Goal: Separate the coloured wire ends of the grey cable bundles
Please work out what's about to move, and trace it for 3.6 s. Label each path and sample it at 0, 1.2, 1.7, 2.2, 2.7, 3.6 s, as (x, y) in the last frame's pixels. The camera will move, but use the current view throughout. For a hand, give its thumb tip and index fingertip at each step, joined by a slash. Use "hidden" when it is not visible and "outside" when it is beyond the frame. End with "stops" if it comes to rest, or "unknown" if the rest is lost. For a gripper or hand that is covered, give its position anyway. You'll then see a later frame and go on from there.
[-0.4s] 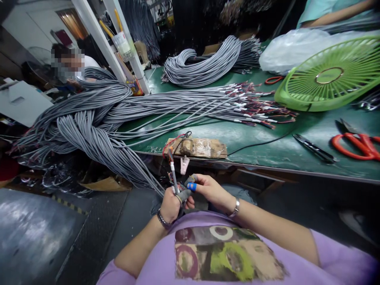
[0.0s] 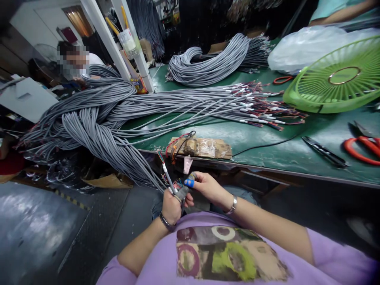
grey cable bundle with coloured wire ends: (171, 184) (171, 180) (174, 175) (171, 178) (171, 179) (170, 181)
left hand: (187, 186)/(188, 193) (187, 183)/(190, 189) (190, 178)/(193, 185) (189, 182)/(191, 188) (187, 178)/(190, 183) (186, 183)/(189, 190)
right hand: (185, 182)/(191, 185) (196, 158)/(190, 169) (191, 156)/(187, 166) (190, 156)/(185, 164) (188, 158)/(187, 165) (192, 161)/(187, 172)

